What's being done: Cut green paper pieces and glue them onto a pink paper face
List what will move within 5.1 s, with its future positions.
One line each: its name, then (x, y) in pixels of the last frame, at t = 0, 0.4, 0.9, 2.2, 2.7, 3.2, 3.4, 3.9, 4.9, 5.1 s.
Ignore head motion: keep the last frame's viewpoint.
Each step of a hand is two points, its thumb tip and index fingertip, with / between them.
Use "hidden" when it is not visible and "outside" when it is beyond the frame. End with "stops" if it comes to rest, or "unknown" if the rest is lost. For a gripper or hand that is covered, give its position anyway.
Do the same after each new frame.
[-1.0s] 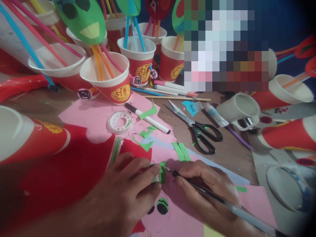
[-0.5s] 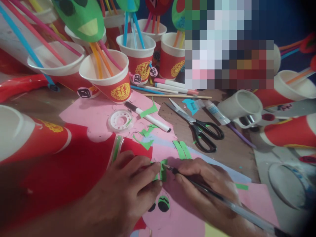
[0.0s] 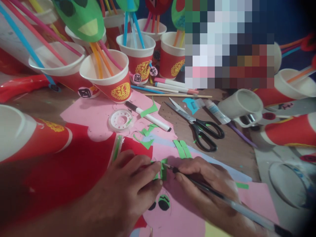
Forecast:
black and clear pen: (224, 199) (225, 199) (229, 197) (233, 186) (210, 186) (207, 189) (208, 189) (211, 188) (217, 175) (243, 183)
left hand: (158, 192)/(163, 185) (159, 195)/(164, 185) (154, 191)/(163, 186) (142, 196)/(158, 182) (147, 198)/(157, 180) (144, 195)/(154, 179) (145, 197)/(155, 179) (146, 198)/(155, 181) (148, 201)/(159, 183) (148, 202)/(160, 184)
right hand: (177, 175)/(183, 179) (179, 174)/(184, 180) (180, 172)/(184, 179) (180, 168)/(184, 176) (164, 169)/(172, 177) (161, 169)/(170, 179) (163, 169)/(169, 177) (163, 168)/(172, 179) (177, 160)/(182, 171) (191, 157)/(193, 147)

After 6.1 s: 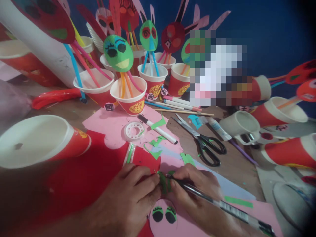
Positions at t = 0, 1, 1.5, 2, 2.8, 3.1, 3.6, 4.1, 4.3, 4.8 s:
black and clear pen: (217, 204) (288, 204) (262, 206) (221, 186) (228, 189) (234, 217) (232, 217) (249, 220) (247, 222) (264, 209)
left hand: (157, 203)/(166, 190) (131, 205)/(154, 210) unknown
right hand: (173, 181)/(178, 188) (225, 181)/(218, 176) (215, 160)/(212, 153) (198, 160)/(197, 151) (195, 159)/(194, 152) (192, 171)/(194, 164) (194, 180)/(197, 170) (198, 195)/(204, 187) (194, 192)/(199, 188) (205, 172)/(200, 183)

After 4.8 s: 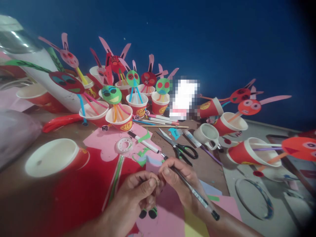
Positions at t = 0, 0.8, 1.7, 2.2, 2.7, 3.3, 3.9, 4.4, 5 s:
black and clear pen: (191, 187) (190, 189) (190, 191) (188, 189) (187, 180) (169, 187) (179, 180) (169, 181) (201, 175)
small green paper strip: (153, 185) (153, 185) (153, 185) (153, 185) (153, 185) (153, 185) (155, 181) (158, 180) (158, 180)
left hand: (157, 179)/(156, 189) (157, 185)/(162, 187) (158, 186)/(164, 187) (155, 175)/(157, 184) (149, 165)/(155, 168) (133, 160)/(121, 180) (152, 166)/(148, 179) (136, 170)/(144, 167) (143, 188)/(159, 185)
right hand: (162, 169)/(162, 178) (162, 185)/(165, 179) (163, 185)/(169, 179) (161, 179)/(167, 175) (164, 165)/(168, 164) (166, 177)/(156, 173) (161, 172)/(162, 164) (169, 175)/(160, 168) (183, 164)/(170, 165)

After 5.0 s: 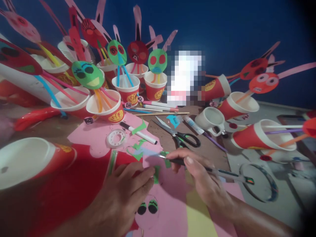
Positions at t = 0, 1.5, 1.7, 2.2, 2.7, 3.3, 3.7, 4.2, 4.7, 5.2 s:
black and clear pen: (207, 169) (195, 188) (196, 188) (196, 187) (197, 185) (197, 187) (197, 186) (196, 185) (198, 182) (200, 174)
left hand: (139, 187)/(157, 181) (150, 192)/(159, 181) (147, 189)/(159, 180) (149, 190)/(159, 180) (150, 191)/(159, 179) (148, 190)/(159, 181) (149, 193)/(158, 180) (151, 193)/(159, 180) (149, 190)/(160, 181) (132, 182)/(146, 185)
right hand: (185, 157)/(170, 159) (163, 173)/(167, 178) (163, 172)/(167, 178) (163, 171)/(166, 176) (163, 172)/(168, 177) (163, 172)/(166, 176) (164, 171)/(167, 176) (163, 171)/(166, 177) (165, 169)/(170, 176) (175, 163)/(176, 157)

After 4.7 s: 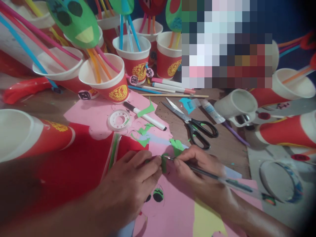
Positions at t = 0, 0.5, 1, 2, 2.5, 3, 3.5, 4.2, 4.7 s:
black and clear pen: (218, 179) (225, 171) (196, 175) (185, 177) (205, 173) (195, 181) (193, 156) (194, 158) (180, 161)
small green paper strip: (164, 165) (164, 165) (164, 165) (164, 165) (149, 168) (140, 166) (150, 153) (142, 151) (142, 151)
left hand: (155, 180)/(167, 170) (136, 171)/(153, 176) (133, 150)/(139, 148) (143, 159)/(145, 153) (139, 153)/(140, 163) (143, 163)/(131, 168) (109, 127)/(131, 125) (93, 158)/(109, 138) (100, 146)/(117, 140)
right hand: (176, 159)/(181, 167) (188, 153)/(190, 146) (183, 158)/(172, 149) (176, 163)/(164, 155) (167, 151)/(165, 137) (151, 152)/(157, 133) (160, 137)/(163, 130) (169, 129)/(166, 120) (165, 135)/(158, 130)

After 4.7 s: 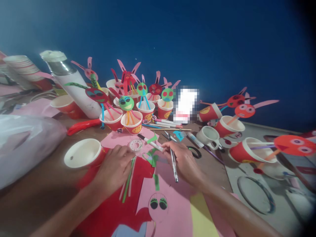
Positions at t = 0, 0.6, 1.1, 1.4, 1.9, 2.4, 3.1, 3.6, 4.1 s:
black and clear pen: (174, 163) (184, 175) (171, 183) stops
small green paper strip: (154, 161) (154, 158) (153, 159) (153, 157) (152, 159) (154, 160) (160, 166) (162, 174) (168, 172)
left hand: (128, 160)/(137, 158) (154, 161)/(150, 162) (152, 160)/(151, 164) (150, 160)/(150, 164) (153, 163)/(147, 164) (150, 162)/(148, 166) (151, 178)/(150, 183) (153, 191)/(151, 196) (160, 175)/(159, 181)
right hand: (166, 152)/(162, 149) (183, 166)/(171, 161) (176, 172)/(169, 174) (171, 167)/(164, 168) (171, 170)/(171, 173) (167, 166)/(166, 169) (163, 163)/(164, 168) (169, 171)/(167, 176) (171, 166)/(170, 171)

